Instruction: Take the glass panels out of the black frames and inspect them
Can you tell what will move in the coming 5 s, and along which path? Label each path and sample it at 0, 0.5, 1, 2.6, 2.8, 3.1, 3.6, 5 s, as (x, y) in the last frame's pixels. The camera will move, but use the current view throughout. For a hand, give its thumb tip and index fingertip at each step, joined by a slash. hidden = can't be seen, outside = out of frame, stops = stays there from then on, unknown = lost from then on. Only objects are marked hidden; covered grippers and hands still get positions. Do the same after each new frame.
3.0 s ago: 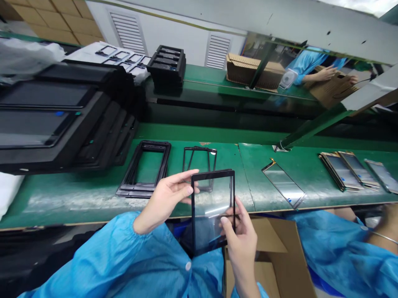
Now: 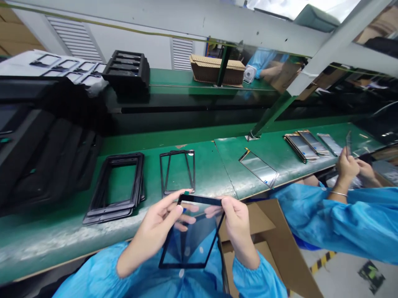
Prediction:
black-bordered glass panel: (193, 232) (197, 220) (199, 224) outside outside outside stops
thin black plastic frame: (193, 232) (197, 220) (199, 224) outside outside outside stops
black-bordered glass panel: (259, 168) (259, 168) (259, 168) hidden hidden (231, 200) (220, 214) (194, 218)
thin black plastic frame: (177, 172) (177, 172) (177, 172) (177, 172) (177, 172) (177, 172) (177, 175) (191, 214)
left hand: (184, 202)/(188, 189) (177, 199)/(177, 188) (190, 203)/(197, 198) outside unknown
right hand: (224, 195)/(212, 201) (238, 194)/(227, 188) (229, 203)/(226, 200) unknown

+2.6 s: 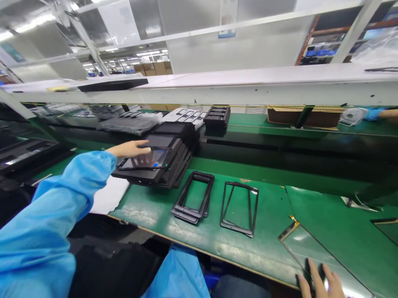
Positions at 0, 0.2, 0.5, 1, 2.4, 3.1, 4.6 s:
black-bordered glass panel: hidden hidden (309, 278) (289, 283) (258, 262) (257, 256) (250, 256)
thin black plastic frame: (238, 208) (238, 208) (238, 208) (239, 204) (255, 254) (257, 257) (247, 260)

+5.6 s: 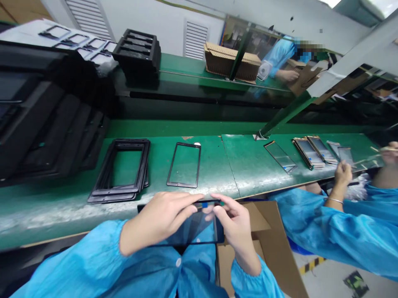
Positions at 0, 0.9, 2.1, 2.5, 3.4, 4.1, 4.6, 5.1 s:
black-bordered glass panel: (187, 223) (195, 224) hidden outside outside stops
thin black plastic frame: (187, 223) (195, 224) hidden outside outside stops
black-bordered glass panel: hidden (251, 177) (251, 177) (251, 177) (227, 196) (203, 184) (204, 193) (205, 206)
thin black plastic frame: (185, 165) (185, 165) (185, 165) (185, 165) (183, 168) (188, 182) (186, 186) (191, 199)
left hand: (194, 204)/(204, 197) (193, 209)/(203, 189) outside outside (183, 145)/(181, 142) (172, 169)/(170, 154) (172, 173)/(172, 158) (177, 186)/(181, 171)
right hand: (215, 204)/(211, 195) (212, 196)/(206, 193) (207, 184)/(209, 168) (229, 181)/(230, 170) (242, 198)/(243, 188) (214, 195)/(221, 178) (217, 198)/(225, 181) (216, 205)/(223, 189)

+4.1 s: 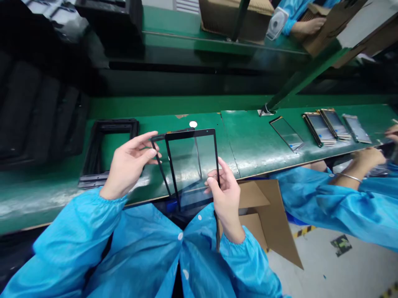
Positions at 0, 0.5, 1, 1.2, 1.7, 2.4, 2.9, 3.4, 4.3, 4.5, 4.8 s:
black-bordered glass panel: (193, 168) (196, 177) (198, 191) (197, 190) (191, 189) (184, 189) (174, 217) (177, 208) (176, 202) (168, 212) (162, 217)
thin black plastic frame: (179, 166) (178, 169) (183, 184) (182, 185) (190, 187) (194, 184) (185, 208) (185, 201) (184, 196) (182, 203) (176, 207)
left hand: (160, 151)/(158, 134) (161, 156)/(161, 139) (165, 170)/(170, 153) (166, 172)/(171, 154) (168, 168)/(171, 152) (167, 166)/(169, 149) (162, 184)/(169, 168) (177, 186)/(184, 168) (163, 178)/(164, 157) (179, 183)/(187, 181) (185, 187)/(199, 178)
right hand: (210, 179)/(218, 159) (214, 181)/(223, 163) (213, 188)/(221, 172) (213, 188)/(221, 171) (208, 188)/(217, 171) (207, 189)/(217, 172) (216, 170)/(213, 166) (207, 175)/(201, 178) (219, 181)/(217, 176) (215, 184)/(213, 179) (206, 183)/(201, 173)

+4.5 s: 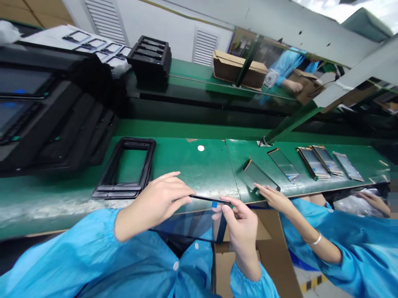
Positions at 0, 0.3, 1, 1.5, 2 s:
black-bordered glass panel: (190, 219) (185, 223) (188, 221) (195, 220) (197, 208)
thin black plastic frame: (190, 219) (185, 223) (188, 221) (195, 220) (197, 208)
left hand: (190, 199)/(196, 198) (196, 204)/(208, 197) (184, 192)/(187, 189) (190, 198)/(196, 184) (176, 185)/(174, 176)
right hand: (222, 203)/(219, 199) (214, 201)/(209, 192) (226, 188)/(215, 200) (231, 191)/(220, 186) (232, 199)/(231, 195)

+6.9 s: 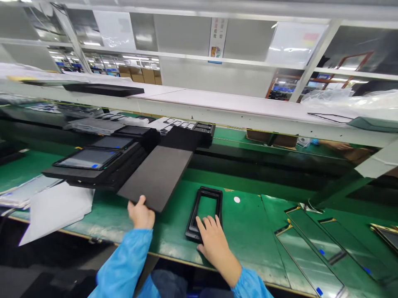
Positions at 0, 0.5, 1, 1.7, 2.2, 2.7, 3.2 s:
black-bordered glass panel: (309, 263) (306, 254) (288, 268) (307, 275) (272, 267) (262, 258) (264, 249)
thin black plastic frame: (206, 213) (206, 211) (203, 204) (249, 245) (255, 248) (258, 257) (258, 262)
right hand: (199, 243)/(196, 220) (292, 258)/(300, 245) (305, 297)/(287, 272) (311, 274)/(323, 261) (277, 268)/(283, 248) (269, 264)/(280, 248) (269, 265)/(279, 249)

